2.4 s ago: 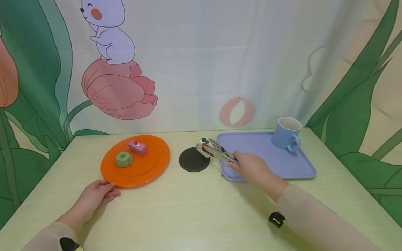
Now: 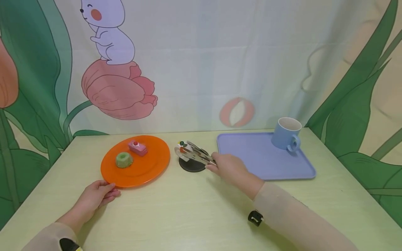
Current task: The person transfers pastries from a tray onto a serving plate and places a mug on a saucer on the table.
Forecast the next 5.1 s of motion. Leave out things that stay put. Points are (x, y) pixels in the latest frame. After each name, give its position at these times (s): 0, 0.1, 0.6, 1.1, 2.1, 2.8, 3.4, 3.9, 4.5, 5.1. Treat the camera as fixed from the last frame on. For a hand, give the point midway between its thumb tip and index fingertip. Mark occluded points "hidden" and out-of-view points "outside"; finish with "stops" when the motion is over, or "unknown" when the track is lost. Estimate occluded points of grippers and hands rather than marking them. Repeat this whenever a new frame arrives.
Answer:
white cake roll pastry: (183, 151) (182, 151) (176, 153) (170, 154) (155, 156) (149, 158) (146, 158) stops
metal tongs: (208, 160) (207, 161) (201, 161) (194, 162) (179, 163) (172, 164) (170, 164) stops
right hand: (210, 162) (209, 162) (203, 163) (197, 164) (183, 164) (177, 165) (173, 165) (171, 166) stops

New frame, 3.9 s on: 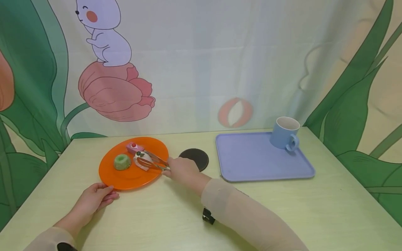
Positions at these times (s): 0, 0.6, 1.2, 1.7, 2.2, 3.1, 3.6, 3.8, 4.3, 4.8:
metal tongs: (166, 167) (166, 167) (167, 168) (171, 169) (174, 169) (182, 172) (185, 172) (188, 172) (193, 172) (199, 172)
right hand: (170, 168) (169, 168) (170, 169) (172, 170) (176, 171) (183, 173) (187, 173) (189, 172) (193, 172) (198, 171)

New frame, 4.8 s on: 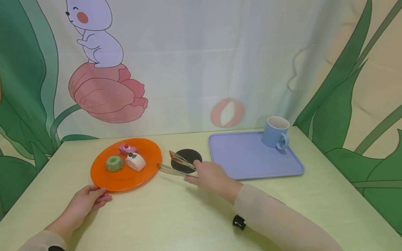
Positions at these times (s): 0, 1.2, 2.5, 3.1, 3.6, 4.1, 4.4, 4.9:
metal tongs: (192, 172) (210, 172) (228, 174) (234, 176) (242, 179) (253, 180) (263, 181) (277, 183)
right hand: (192, 171) (208, 173) (224, 176) (229, 177) (236, 179) (246, 178) (253, 179) (267, 179)

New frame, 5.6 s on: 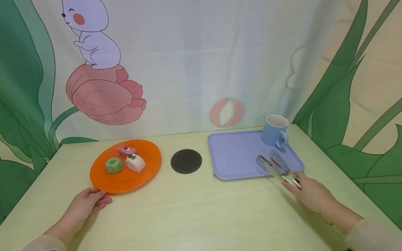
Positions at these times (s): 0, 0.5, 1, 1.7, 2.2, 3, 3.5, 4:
metal tongs: (292, 183) (301, 185) (303, 185) (302, 184) (301, 183) stops
left hand: (113, 186) (113, 186) (112, 186) (112, 185) (112, 185) (112, 185) (112, 185) (124, 192)
right hand: (280, 170) (291, 175) (292, 175) (292, 175) (291, 173) (289, 172) (291, 165) (288, 147)

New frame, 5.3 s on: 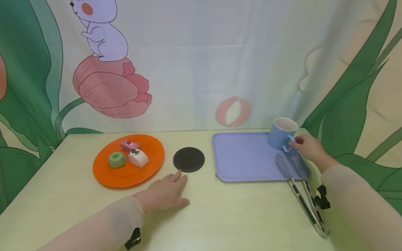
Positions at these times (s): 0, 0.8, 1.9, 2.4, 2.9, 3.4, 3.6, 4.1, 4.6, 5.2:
light blue mug: (282, 134) (282, 133) (285, 133) (280, 132) (275, 132) (270, 132) (268, 133) (265, 134) (261, 134) (255, 136)
right hand: (285, 140) (285, 142) (288, 141) (285, 140) (280, 140) (276, 141) (274, 141) (271, 141) (268, 142) (264, 144)

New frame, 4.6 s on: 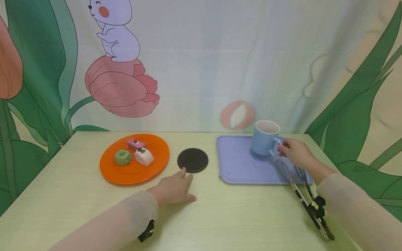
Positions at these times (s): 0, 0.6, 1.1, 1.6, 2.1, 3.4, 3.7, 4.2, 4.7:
light blue mug: (265, 138) (260, 139) (257, 141) (255, 141) (252, 141) (244, 143) (244, 143) (241, 143) (239, 144)
right hand: (272, 146) (268, 147) (265, 148) (263, 149) (261, 150) (254, 151) (253, 151) (251, 151) (249, 151)

